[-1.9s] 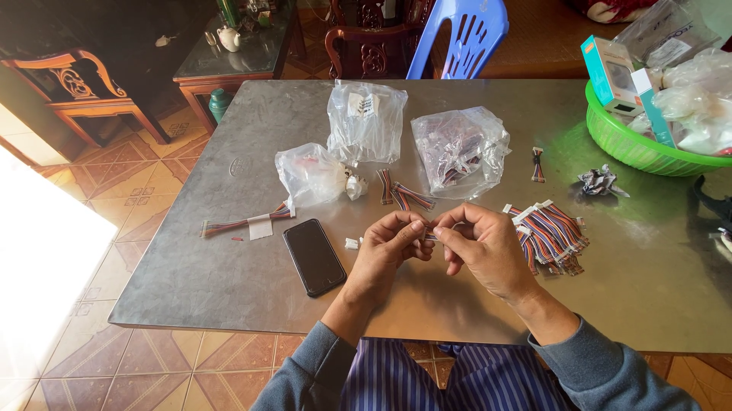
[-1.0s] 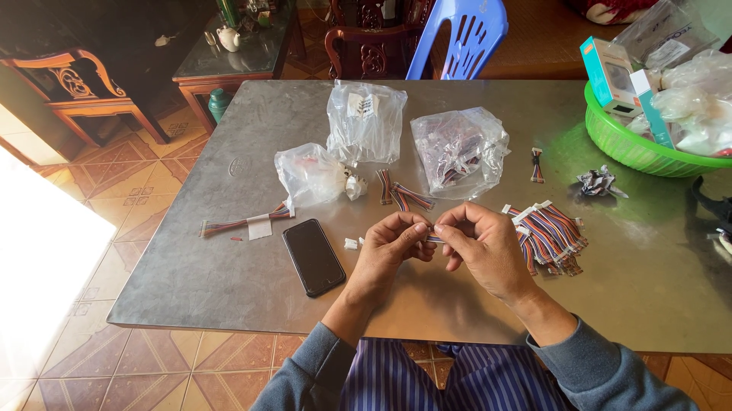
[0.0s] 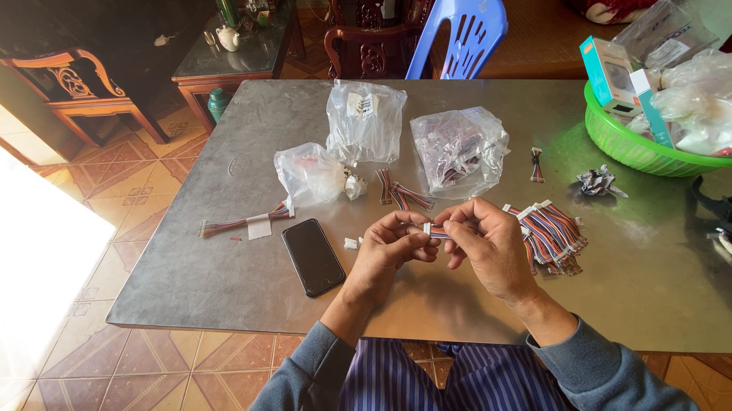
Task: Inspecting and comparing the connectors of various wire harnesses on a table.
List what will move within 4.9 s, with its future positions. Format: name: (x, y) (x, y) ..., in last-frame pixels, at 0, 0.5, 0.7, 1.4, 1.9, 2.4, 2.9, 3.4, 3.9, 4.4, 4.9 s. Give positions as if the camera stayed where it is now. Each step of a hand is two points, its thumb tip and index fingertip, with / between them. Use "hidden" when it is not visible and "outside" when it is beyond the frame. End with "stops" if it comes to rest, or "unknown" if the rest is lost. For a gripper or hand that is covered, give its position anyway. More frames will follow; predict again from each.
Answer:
left hand: (427, 235)/(426, 218) (426, 236)/(426, 219) (426, 235)/(427, 218) (426, 235)/(427, 218) (426, 234)/(427, 217) (425, 235)/(426, 218) (425, 234)/(426, 217) (426, 234)/(427, 218) (422, 231)/(426, 217) (415, 225)/(421, 214) (414, 221)/(424, 229)

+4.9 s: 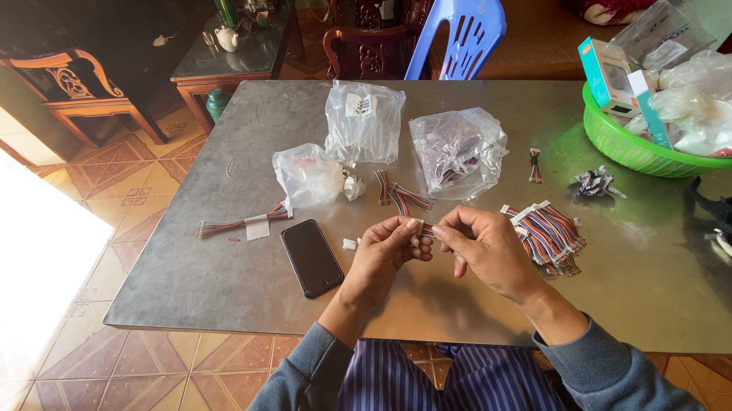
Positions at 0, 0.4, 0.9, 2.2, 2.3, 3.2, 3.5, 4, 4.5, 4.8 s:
multicolored ribbon wire strip: (413, 196) (413, 196) (413, 196) (406, 193) (405, 194) (434, 220) (440, 228) (436, 234) (440, 241) (442, 238)
left hand: (413, 222)/(423, 230) (408, 220)/(416, 230) (415, 223)/(418, 236) (392, 214)/(393, 201) (392, 214)/(393, 202) (434, 243)/(419, 215) (439, 250)/(424, 217) (438, 256)/(420, 219) (447, 260)/(442, 237) (455, 258)/(451, 261)
right hand: (439, 230)/(440, 242) (433, 236)/(434, 241) (436, 239)/(436, 246) (411, 202)/(411, 194) (412, 199)/(410, 192) (458, 225)/(463, 195) (426, 242)/(430, 243) (427, 238)/(432, 238) (441, 222)/(443, 223) (438, 218)/(441, 223)

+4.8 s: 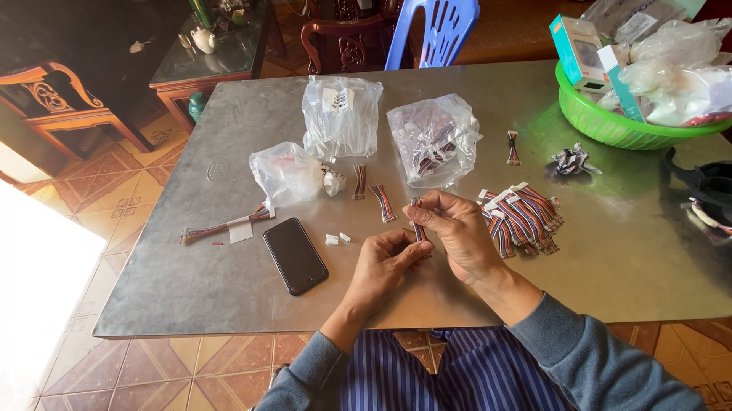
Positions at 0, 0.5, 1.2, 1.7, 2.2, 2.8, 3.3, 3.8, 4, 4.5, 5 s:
multicolored ribbon wire strip: (419, 226) (414, 216) (402, 216) (402, 215) (401, 213) (402, 214) (404, 216) stops
left hand: (430, 244)/(427, 248) (418, 236)/(417, 243) (411, 229)/(408, 230) (409, 230)/(407, 230) (407, 229)/(406, 229) (407, 228)/(405, 228) (410, 229)/(409, 231) (409, 231)/(407, 230) (411, 232)/(408, 231) (408, 230)/(407, 229) (404, 227)/(405, 230)
right hand: (410, 207)/(414, 211) (422, 188)/(413, 200) (400, 222)/(403, 221) (403, 221)/(405, 221) (403, 218)/(404, 219) stops

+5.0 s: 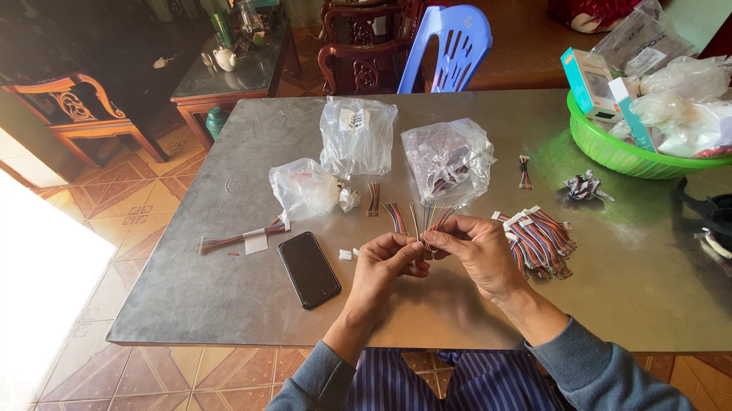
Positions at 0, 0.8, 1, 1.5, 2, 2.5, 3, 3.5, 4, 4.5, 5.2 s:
multicolored ribbon wire strip: (426, 233) (430, 233) (434, 237) (449, 208) (387, 225) (374, 230) (411, 225) (430, 226) (433, 228) (430, 230) (426, 231)
small white connector housing: (345, 252) (345, 252) (345, 252) (338, 260) (335, 256) (347, 254) (375, 236) (402, 233) (400, 231) (405, 235) (405, 237)
left hand: (421, 244)/(422, 247) (428, 250)/(426, 251) (434, 253)/(430, 255) (349, 263)/(351, 245) (333, 264)/(332, 252) (348, 257)/(352, 250) (375, 237)/(372, 232) (402, 234)/(405, 227) (397, 233)/(402, 228) (403, 237)/(405, 231) (405, 237)/(409, 233)
right hand: (425, 234)/(428, 236) (424, 230)/(426, 223) (426, 228)/(431, 228) (434, 207)/(436, 208) (379, 234)/(383, 231) (367, 245)/(370, 239) (404, 239)/(405, 233) (419, 236)/(420, 228) (419, 239)/(422, 231) (410, 239)/(414, 235) (408, 243)/(412, 235)

